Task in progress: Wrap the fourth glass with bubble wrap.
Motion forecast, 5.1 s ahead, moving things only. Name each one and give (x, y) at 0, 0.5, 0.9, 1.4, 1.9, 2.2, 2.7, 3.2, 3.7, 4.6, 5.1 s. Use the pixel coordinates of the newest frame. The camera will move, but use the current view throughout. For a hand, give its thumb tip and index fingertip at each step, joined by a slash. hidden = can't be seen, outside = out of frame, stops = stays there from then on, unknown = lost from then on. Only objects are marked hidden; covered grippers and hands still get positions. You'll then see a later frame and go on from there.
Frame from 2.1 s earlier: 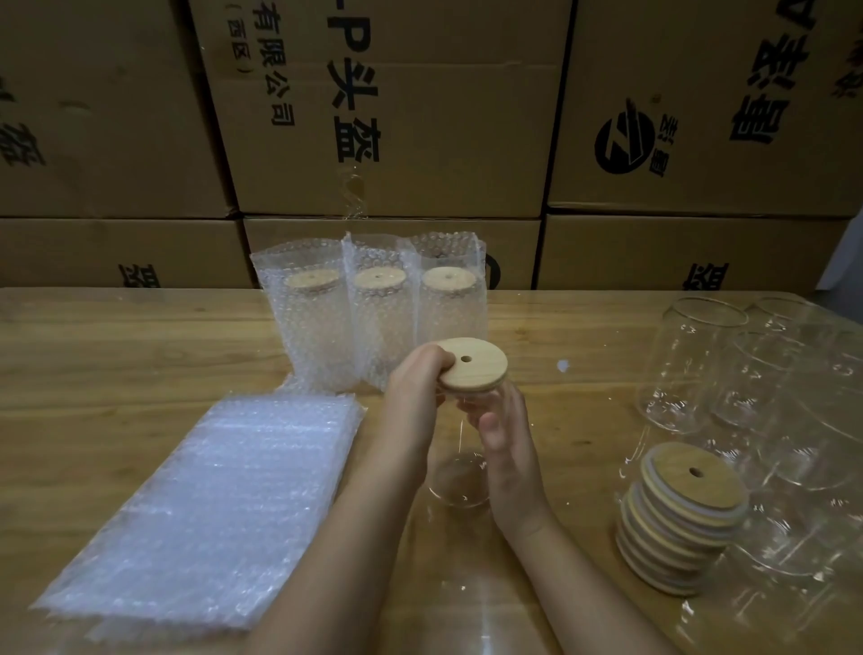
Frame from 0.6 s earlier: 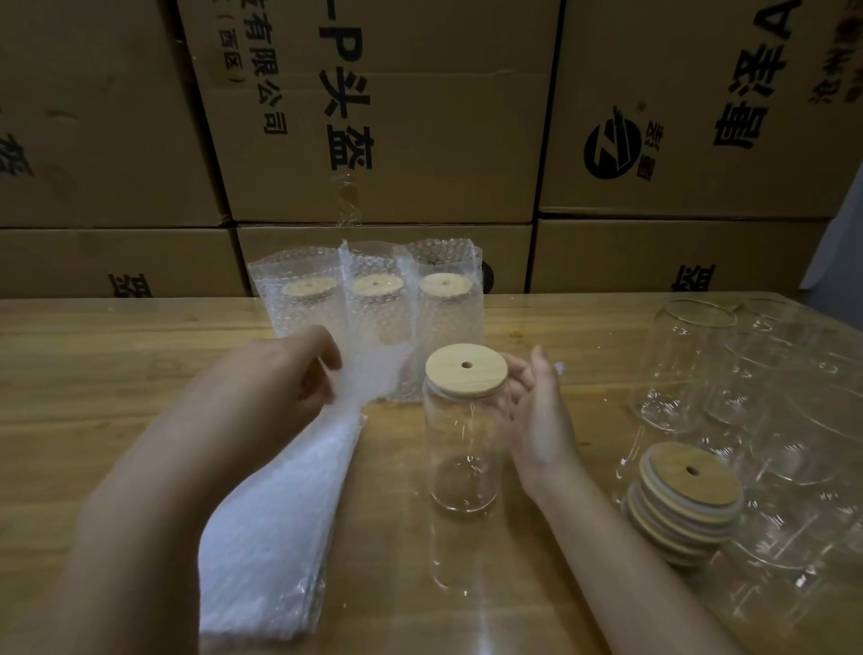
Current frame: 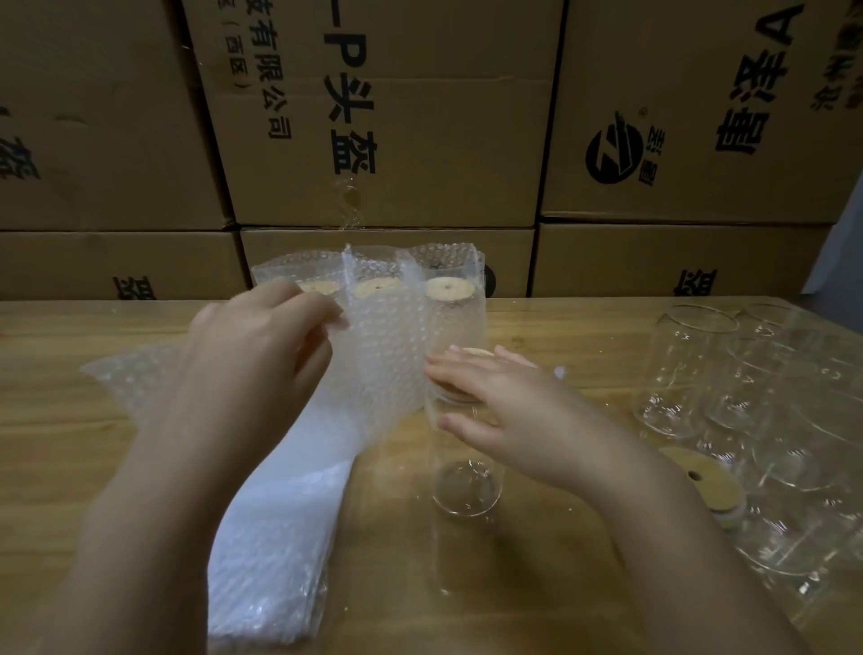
bubble wrap bag: (317, 392) (336, 354) (377, 365) (373, 420) (406, 403) (430, 380) (456, 362) (423, 411) (441, 407) (428, 428) (418, 376)
left hand: (312, 333)/(338, 330) (340, 317)/(355, 332) (356, 320)/(372, 345) (338, 326)/(354, 359) (333, 312)/(335, 282) (471, 353)/(435, 361) (425, 336)/(437, 356) (448, 327)/(430, 341) (428, 339)/(438, 342) (445, 360)/(439, 348) (329, 319)/(337, 309)
right hand: (432, 408)/(410, 349) (454, 377)/(444, 325) (425, 378)/(427, 376) (379, 397)/(397, 290) (419, 370)/(438, 374) (421, 358)/(460, 373) (420, 364)/(421, 369) (411, 358)/(436, 365) (414, 360)/(437, 360) (450, 347)/(439, 356) (507, 328)/(510, 330)

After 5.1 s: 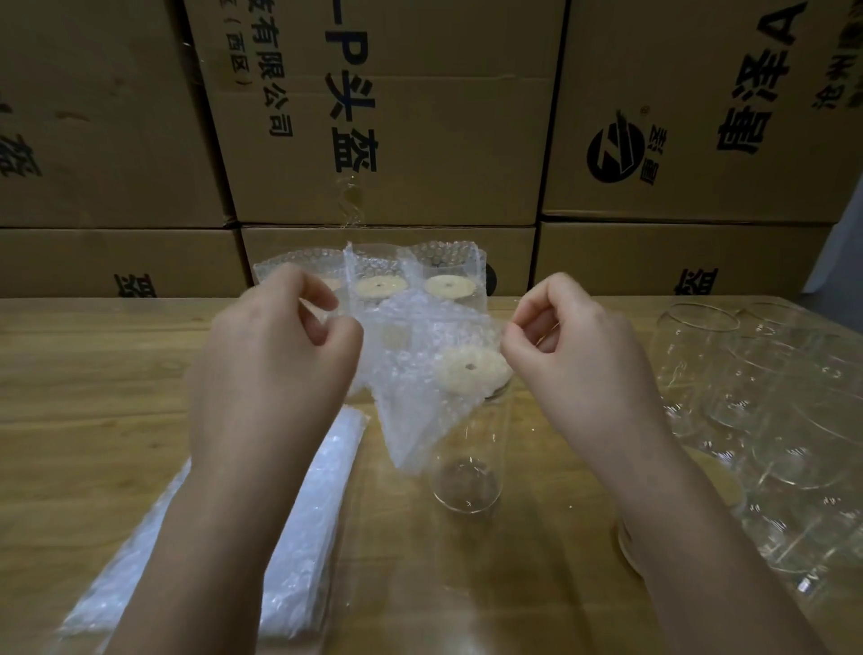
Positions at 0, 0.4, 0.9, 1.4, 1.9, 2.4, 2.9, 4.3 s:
clear glass with wooden lid: (469, 435) (469, 435) (469, 435) (469, 435) (466, 433) (493, 372) (492, 281) (470, 452)
bubble wrap bag: (421, 371) (418, 393) (444, 389) (471, 385) (378, 406) (378, 395) (390, 412) (466, 449)
left hand: (331, 315)/(339, 305) (399, 318)/(406, 320) unknown
right hand: (509, 325)/(511, 327) (432, 335)/(416, 325) unknown

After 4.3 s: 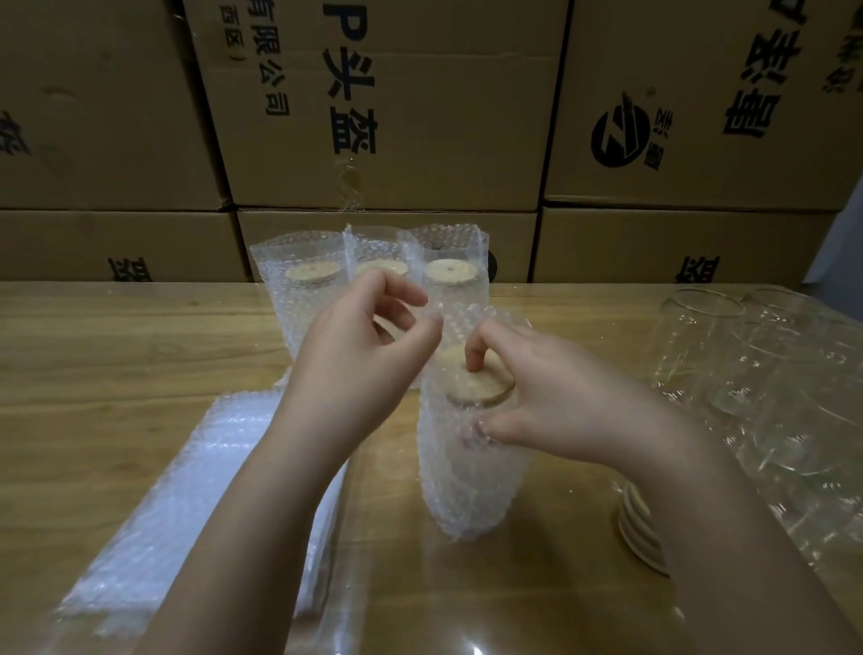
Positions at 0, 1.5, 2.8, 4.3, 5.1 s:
clear glass with wooden lid: (473, 435) (455, 433) (439, 434) (523, 318) (511, 318)
bubble wrap bag: (469, 432) (459, 415) (439, 420) (525, 306) (513, 307)
left hand: (440, 309)/(434, 306) (378, 328)/(396, 324) (415, 436)/(401, 410) (465, 445)/(474, 455) (462, 441)/(471, 448)
right hand: (460, 425)/(469, 372) (543, 326)/(503, 334) (447, 483)/(431, 371) (498, 292)/(546, 267) (485, 298)/(534, 268)

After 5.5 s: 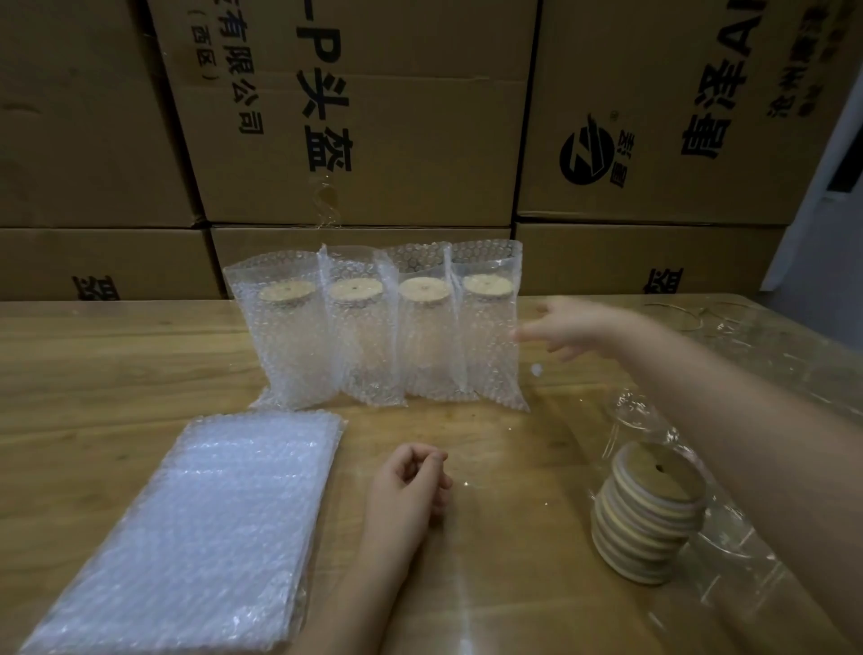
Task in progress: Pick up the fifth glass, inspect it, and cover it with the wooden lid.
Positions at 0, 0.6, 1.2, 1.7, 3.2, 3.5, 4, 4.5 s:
clear drinking glass: (649, 362) (650, 375) (572, 331) (442, 430) (443, 425) (445, 438) (428, 431) (424, 428)
left hand: (438, 456)/(445, 465) (434, 456)/(443, 463) (435, 454)/(448, 456) (377, 409)/(397, 412) (403, 415)/(378, 392) (397, 415)/(390, 399) (354, 412)/(376, 407) (355, 406)/(362, 400)
right hand: (504, 331)/(534, 305) (622, 341)/(641, 340) (586, 304)/(585, 294) (486, 420)/(485, 414) (491, 429)/(508, 381) (495, 425)/(507, 380) (481, 430)/(490, 385) (490, 428)/(470, 432)

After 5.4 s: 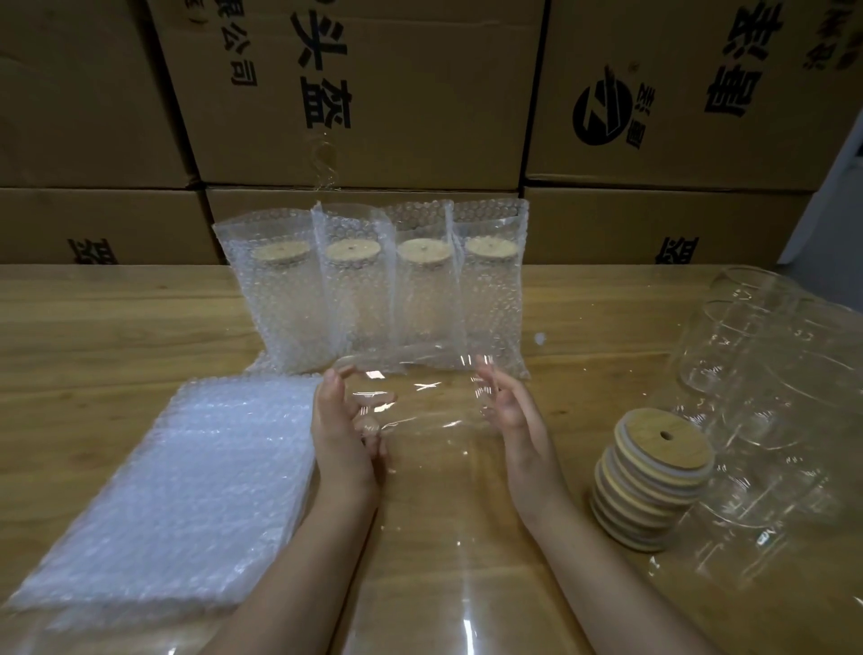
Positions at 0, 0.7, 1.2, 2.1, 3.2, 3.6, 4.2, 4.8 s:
clear drinking glass: (421, 392) (438, 405) (448, 399) (449, 399) (470, 410) (477, 403) (445, 379) (441, 380)
left hand: (335, 372)/(364, 361) (365, 371)/(381, 367) (368, 373)/(375, 356) (367, 366)/(388, 361) (470, 431)/(468, 361) (475, 432)/(442, 358) (469, 403)/(413, 337) (470, 402)/(439, 339)
right hand: (497, 391)/(470, 365) (485, 391)/(503, 340) (468, 413)/(498, 362) (487, 390)/(507, 358) (544, 376)/(517, 372) (559, 366)/(512, 355) (464, 392)/(451, 365) (456, 395)/(473, 351)

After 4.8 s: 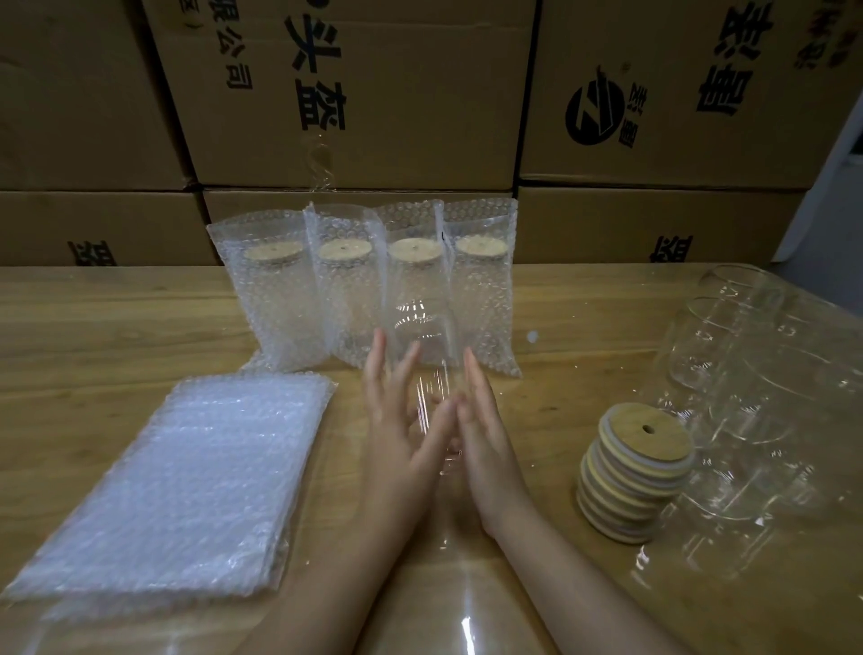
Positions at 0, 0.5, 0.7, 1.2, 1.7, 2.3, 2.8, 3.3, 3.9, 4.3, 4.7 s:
clear drinking glass: (429, 375) (403, 372) (425, 384) (447, 412) (416, 370) (451, 391) (449, 389) (421, 381) (449, 394) (444, 400) (448, 402)
round wooden lid with hole: (649, 431) (649, 431) (649, 431) (649, 431) (649, 431) (649, 431) (649, 431) (611, 394) (560, 344) (439, 320) (449, 327)
left hand: (457, 396)/(426, 335) (387, 366)/(424, 359) (406, 366)/(450, 372) (418, 381)/(461, 386) (439, 394)/(372, 327) (459, 419)/(454, 356) (450, 420)/(424, 348) (457, 408)/(383, 334) (477, 431)/(420, 348) (477, 427)/(426, 354) (463, 418)/(424, 355)
right hand: (443, 390)/(461, 348) (405, 438)/(373, 417) (426, 422)/(401, 382) (468, 374)/(477, 333) (467, 382)/(430, 378) (518, 376)/(470, 373) (478, 386)/(478, 345) (576, 443)/(567, 376) (523, 376)/(518, 297) (415, 339)/(446, 312) (431, 351)/(459, 315)

